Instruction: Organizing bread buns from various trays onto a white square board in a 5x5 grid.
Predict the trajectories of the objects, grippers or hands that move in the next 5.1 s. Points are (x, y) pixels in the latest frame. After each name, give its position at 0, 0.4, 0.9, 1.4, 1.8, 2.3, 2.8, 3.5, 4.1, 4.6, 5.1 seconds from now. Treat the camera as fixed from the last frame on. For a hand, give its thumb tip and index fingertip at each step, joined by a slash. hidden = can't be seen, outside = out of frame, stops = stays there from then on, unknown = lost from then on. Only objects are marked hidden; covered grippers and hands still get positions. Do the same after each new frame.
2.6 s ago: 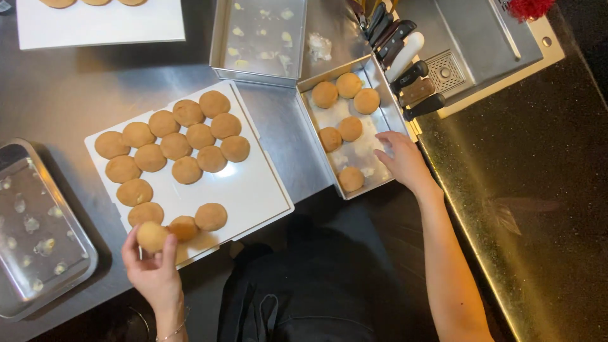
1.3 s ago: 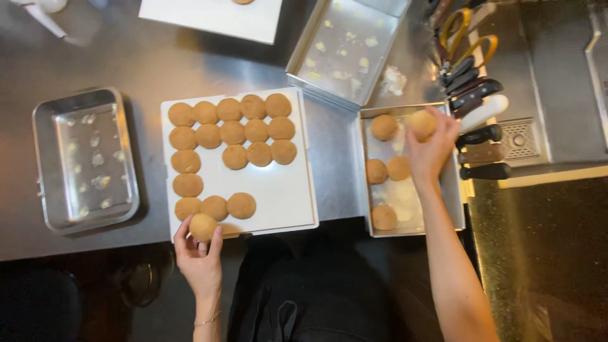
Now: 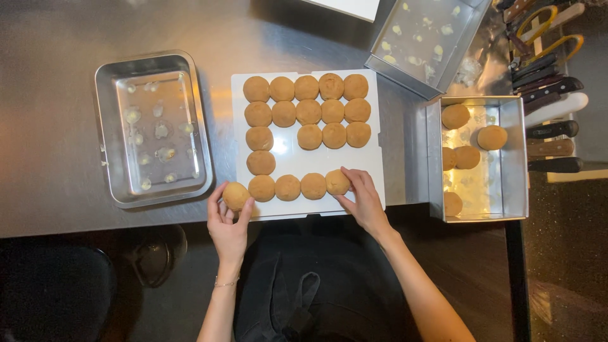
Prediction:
round bread bun: (236, 196) (237, 193) (251, 189) (244, 200) (252, 195) (239, 191) (214, 199) (264, 142) (264, 138) stops
round bread bun: (338, 182) (329, 182) (328, 183) (328, 183) (328, 183) (328, 183) (328, 183) (328, 183) (318, 183) stops
round bread bun: (491, 138) (491, 138) (483, 136) (497, 132) (368, 179) (360, 183) (356, 183) (342, 180) stops
left hand: (250, 202)/(226, 184) (254, 200)/(231, 179) (266, 194)/(241, 177) (260, 204)/(233, 189) (265, 201)/(239, 182) (259, 197)/(231, 178) (228, 201)/(202, 186) (272, 154)/(263, 126) (264, 152)/(265, 129) (234, 157)/(224, 138) (250, 198)/(227, 175)
right hand: (336, 197)/(341, 168) (328, 199)/(336, 170) (479, 149)/(486, 119) (487, 148)/(502, 120) (365, 194)/(364, 166) (359, 201)/(361, 166) (352, 198)/(362, 169) (297, 180)/(300, 165) (305, 194)/(308, 180) (265, 208)/(266, 167) (270, 200)/(262, 172)

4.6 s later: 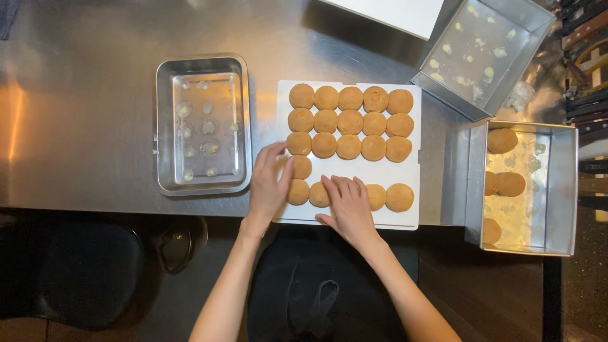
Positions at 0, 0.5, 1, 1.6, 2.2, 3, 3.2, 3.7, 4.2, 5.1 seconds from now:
round bread bun: (511, 184) (511, 184) (511, 184) (511, 184) (511, 184) (511, 184) (511, 184) (511, 184) (484, 175) (394, 168)
left hand: (298, 165)/(291, 146) (302, 205)/(283, 180) (302, 209)/(282, 178) (330, 212)/(334, 177) (373, 208)/(381, 178) (376, 206)/(384, 169) (375, 207)/(385, 171) (356, 212)/(352, 186) (389, 212)/(379, 187) (407, 205)/(385, 156)
right hand: (318, 216)/(324, 177) (320, 209)/(317, 181) (358, 216)/(372, 176) (345, 216)/(349, 177) (394, 210)/(402, 182) (389, 206)/(406, 181) (384, 205)/(404, 179) (503, 195)/(527, 168) (466, 177)/(497, 164) (390, 173)/(404, 157)

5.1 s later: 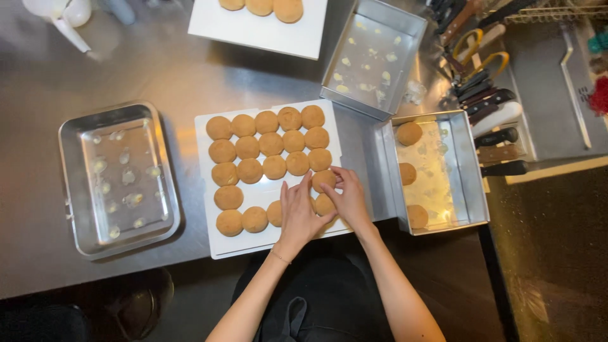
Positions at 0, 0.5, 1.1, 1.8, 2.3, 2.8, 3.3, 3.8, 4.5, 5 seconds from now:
round bread bun: (409, 133) (419, 131) (304, 187) (260, 199) stops
round bread bun: (407, 174) (407, 174) (407, 174) (407, 174) (407, 174) (417, 180) (306, 187) (286, 191) stops
round bread bun: (417, 217) (417, 217) (417, 217) (417, 217) (417, 217) (417, 217) (417, 217) (417, 217) (427, 217) (427, 192)
left hand: (338, 213)/(308, 172) (293, 216)/(277, 199) (231, 213)/(218, 202) (239, 207)/(219, 194) (245, 210)/(236, 194) (249, 213)/(240, 201) (240, 216)/(231, 202) (219, 220)/(214, 206) (228, 204)/(215, 192) (236, 213)/(222, 200)
right hand: (320, 185)/(330, 168) (406, 140)/(430, 119) (296, 196)/(307, 175) (266, 194)/(275, 189) (343, 194)/(343, 185) (411, 194)/(416, 170) (297, 200)/(310, 175) (290, 189)/(299, 177) (421, 210)/(440, 198) (415, 200)/(444, 185)

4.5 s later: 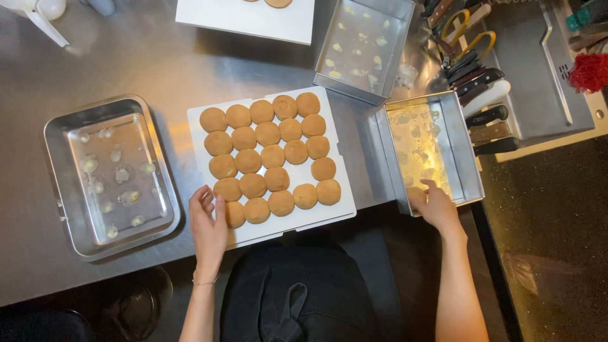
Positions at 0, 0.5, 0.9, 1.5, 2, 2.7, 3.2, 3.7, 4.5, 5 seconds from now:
round bread bun: (417, 197) (416, 173) (298, 174) stops
left hand: (220, 198)/(205, 187) (228, 206)/(213, 195) (282, 184)/(276, 171) (312, 182)/(291, 163) (317, 181)/(288, 165) (312, 173)/(289, 164) (264, 188)/(251, 179) (213, 221)/(203, 204) (204, 210)/(206, 192) (200, 162)/(197, 155)
right hand: (412, 191)/(428, 177) (405, 181)/(432, 165) (292, 184)/(306, 161) (315, 181)/(329, 154) (321, 176)/(332, 152) (320, 173)/(330, 150) (317, 172)/(330, 155) (337, 178)/(339, 166) (338, 165)/(333, 154) (339, 121)/(332, 117)

